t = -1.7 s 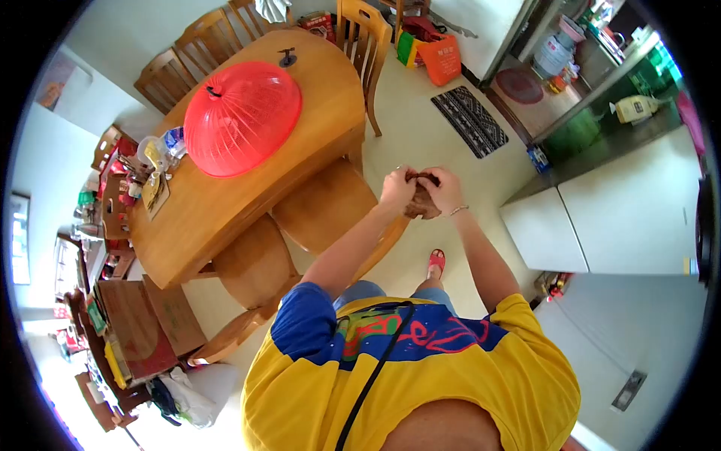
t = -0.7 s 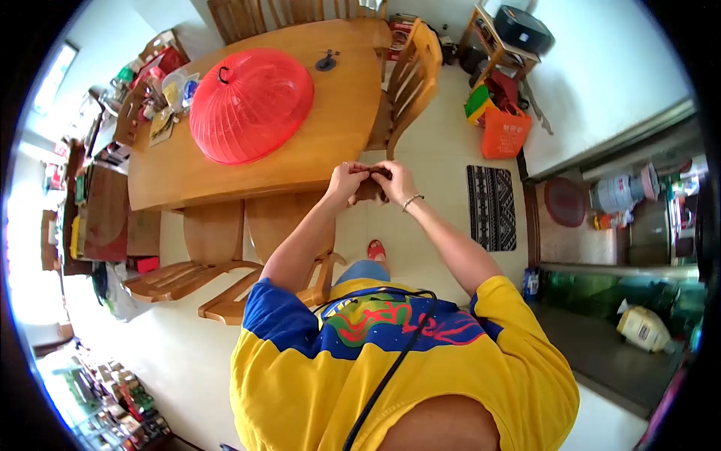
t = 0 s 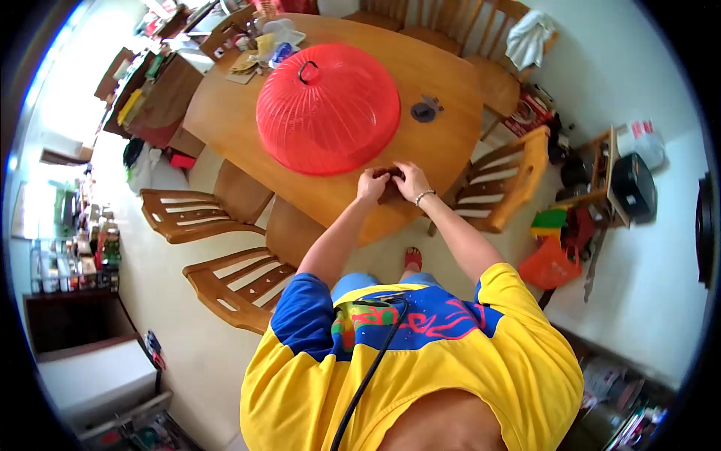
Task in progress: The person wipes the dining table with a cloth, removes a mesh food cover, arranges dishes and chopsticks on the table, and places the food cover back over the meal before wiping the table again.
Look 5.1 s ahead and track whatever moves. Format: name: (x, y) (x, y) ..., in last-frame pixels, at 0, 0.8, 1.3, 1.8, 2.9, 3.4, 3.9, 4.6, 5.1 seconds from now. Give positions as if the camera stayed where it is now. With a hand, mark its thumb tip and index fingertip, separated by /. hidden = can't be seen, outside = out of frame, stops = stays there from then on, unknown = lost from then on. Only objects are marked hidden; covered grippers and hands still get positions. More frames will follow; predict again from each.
brown cloth: (389, 186) (378, 174) stops
red mesh food cover: (328, 108) (322, 108) (320, 105) (245, 108) (235, 239) (232, 226) (244, 207) (231, 192) (231, 192)
left hand: (386, 174)/(383, 171) (278, 144)/(279, 159) (277, 146)/(280, 160) (208, 187)/(204, 187) (198, 270)/(192, 265) (195, 233)/(185, 230) (217, 197)/(207, 193) (295, 131)/(291, 123) (293, 113)/(292, 110)
right hand: (392, 179)/(394, 164) (305, 75)/(299, 65) (300, 67)/(296, 67) (242, 56)/(237, 53) (256, 196)/(258, 192) (283, 175)/(286, 176) (338, 133)/(338, 137) (332, 125)/(345, 119) (335, 125)/(341, 124)

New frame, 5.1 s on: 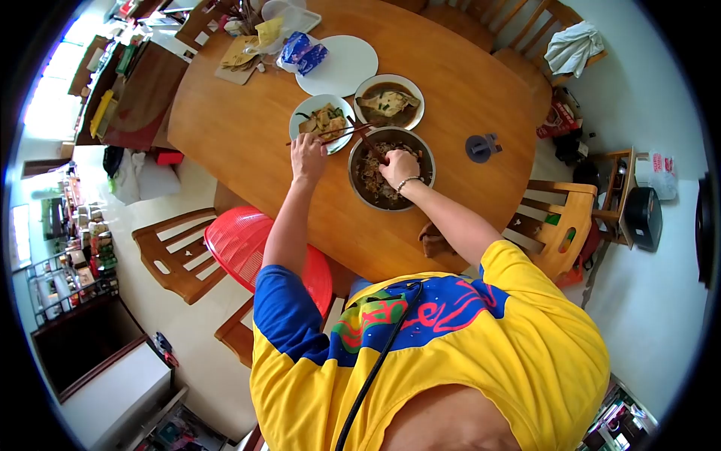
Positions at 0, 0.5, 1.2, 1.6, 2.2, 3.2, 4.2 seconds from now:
steel bowl of food: (391, 168) (391, 168) (391, 168) (391, 168) (391, 169) (361, 214) (363, 214)
pair of reddish chopsticks: (370, 144) (373, 144) (360, 164) (357, 168) (325, 215) stops
pair of brown chopsticks: (331, 135) (324, 129) (327, 109) (329, 110) (325, 122) stops
left hand: (324, 146)/(322, 142) (314, 144)/(315, 139) (320, 134)/(318, 124) (320, 133)/(314, 122) (348, 177)/(350, 175) (325, 234)/(323, 228) (314, 223)/(316, 219)
right hand: (382, 167)/(389, 164) (380, 164)/(389, 164) (357, 168)/(362, 173) (352, 170)/(359, 174) (427, 165)/(429, 159) (397, 196)/(395, 190) (414, 116)/(412, 120)

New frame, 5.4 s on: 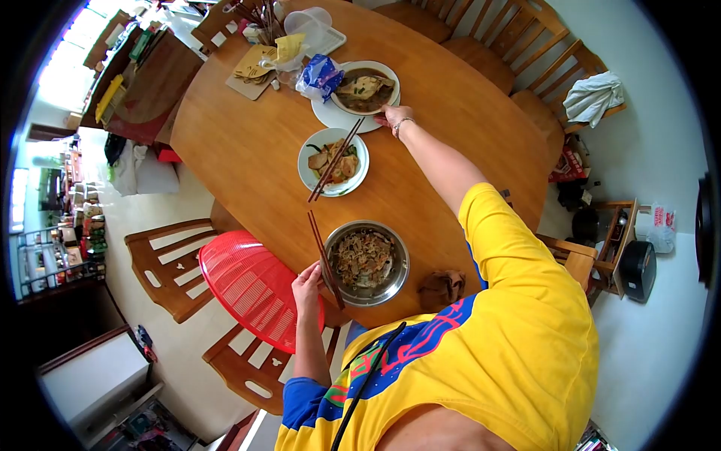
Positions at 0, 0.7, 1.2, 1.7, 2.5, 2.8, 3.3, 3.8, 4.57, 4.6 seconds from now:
white plate of stir-fry: (333, 162) (333, 162) (333, 162) (333, 162) (333, 162) (333, 162) (333, 162) (329, 160) (280, 136) (279, 136)
blue and white tissue packs: (320, 78) (320, 78) (314, 80) (317, 83) (226, 78) (240, 77) (239, 99) stops
left hand: (316, 267)/(320, 261) (304, 103)/(304, 111) (302, 88)/(300, 94) (308, 92)/(300, 89) (226, 92)/(226, 90) (237, 82)/(235, 91) (286, 163)/(289, 160) (298, 173)/(297, 164) (251, 152)/(251, 148) (250, 152)/(250, 150)
right hand: (380, 107)/(380, 109) (410, 146)/(420, 135) (406, 147)/(417, 137) (404, 149)/(416, 136) (403, 148)/(415, 136) (403, 149)/(415, 136) (404, 147)/(414, 139) (357, 163)/(355, 161) (308, 133)/(309, 132) (311, 134)/(314, 131)

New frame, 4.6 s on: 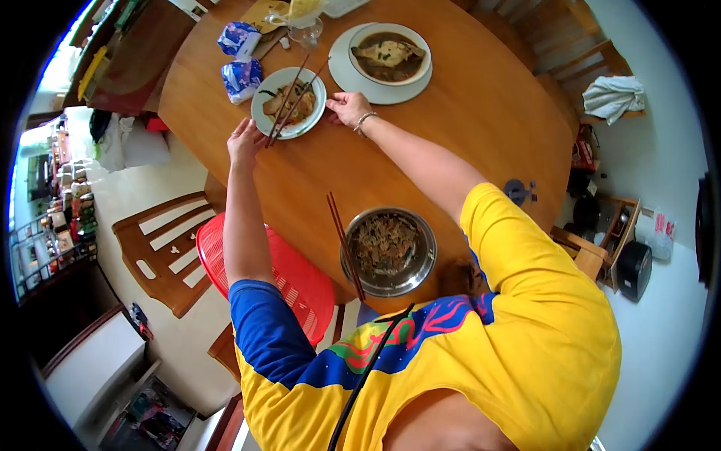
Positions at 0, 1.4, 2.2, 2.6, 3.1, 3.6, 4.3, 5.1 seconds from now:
brown cloth: (456, 277) (478, 232) (457, 163) (461, 108) (465, 59) (465, 61) (362, 134) (452, 182)
left hand: (253, 122)/(253, 119) (464, 277)/(468, 266) (471, 185)/(456, 160) (471, 125)/(461, 100) (472, 71)/(462, 51) (472, 77)/(463, 58) (364, 158)/(359, 130) (461, 210)/(460, 185)
right hand: (327, 101)/(329, 98) (496, 270)/(498, 254) (472, 182)/(476, 159) (473, 122)/(479, 103) (475, 69)/(480, 55) (473, 78)/(477, 64) (372, 154)/(373, 125) (465, 215)/(472, 190)

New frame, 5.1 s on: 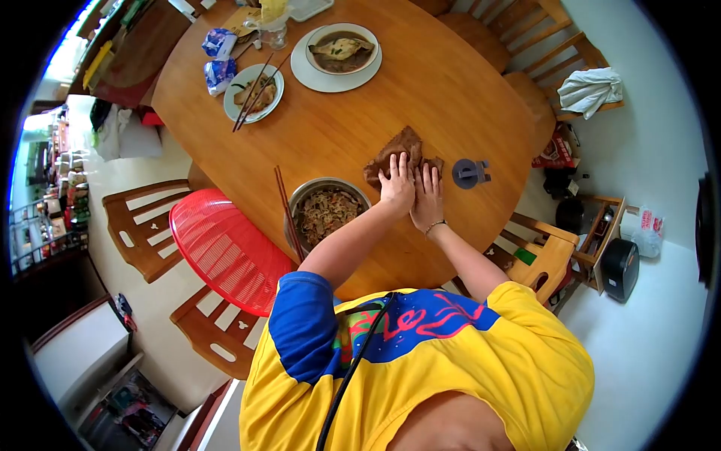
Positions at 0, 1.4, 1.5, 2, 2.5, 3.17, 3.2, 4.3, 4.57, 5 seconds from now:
brown cloth: (402, 165) (405, 220) (405, 217) (401, 135) (400, 164) (445, 222) (446, 218) (448, 211) stops
steel bowl of food: (328, 218) (328, 218) (328, 218) (328, 218) (328, 218) (328, 218) (328, 218) (328, 218) (331, 209) (360, 151)
left hand: (407, 188)/(405, 164) (406, 248)/(404, 222) (406, 246)/(404, 219) (406, 156)/(404, 127) (404, 188)/(401, 161) (442, 246)/(450, 222) (444, 242)/(451, 217) (280, 231)/(281, 222) (285, 219)/(287, 209) (312, 147)/(314, 140)
right hand: (410, 192)/(415, 167) (415, 250)/(415, 228) (414, 246)/(414, 224) (414, 159)/(411, 131) (409, 188)/(411, 166) (448, 248)/(456, 226) (449, 244)/(457, 222) (368, 216)/(366, 208) (373, 208)/(370, 200) (402, 158)/(401, 149)

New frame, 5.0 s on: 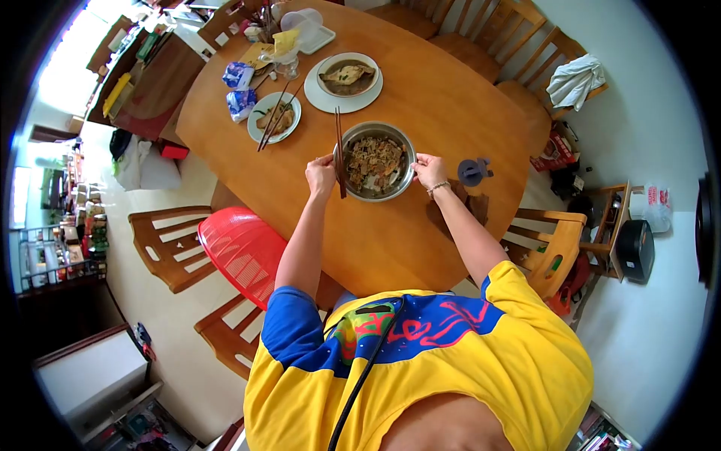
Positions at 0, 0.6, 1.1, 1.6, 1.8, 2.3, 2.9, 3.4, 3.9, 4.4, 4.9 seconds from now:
red mesh food cover: (244, 254) (244, 254) (244, 254) (244, 254) (244, 254) (244, 254) (244, 254) (244, 254) (244, 254) (265, 256) (224, 309)
steel bowl of food: (374, 161) (389, 142) (389, 142) (389, 142) (389, 142) (389, 142) (391, 142) (389, 128) stops
white plate of stir-fry: (274, 117) (274, 117) (276, 119) (281, 121) (294, 124) (318, 137) (326, 135) (323, 138) (320, 144) stops
left hand: (331, 159)/(333, 154) (345, 132)/(345, 129) (250, 128)/(249, 125) (256, 134)/(255, 127) (266, 136)/(266, 129) (292, 151)/(292, 143) (303, 153)/(301, 146) (304, 154)/(304, 150) (277, 243)/(265, 235) (240, 292)/(249, 291) (189, 394)/(192, 378)
right hand: (411, 163)/(409, 155) (427, 147)/(429, 142) (316, 141)/(316, 144) (292, 139)/(291, 141) (305, 144)/(301, 145) (325, 169)/(324, 171) (426, 157)/(428, 156) (426, 137)/(425, 134) (408, 176)/(407, 177) (319, 258)/(321, 259) (321, 283)/(325, 286)

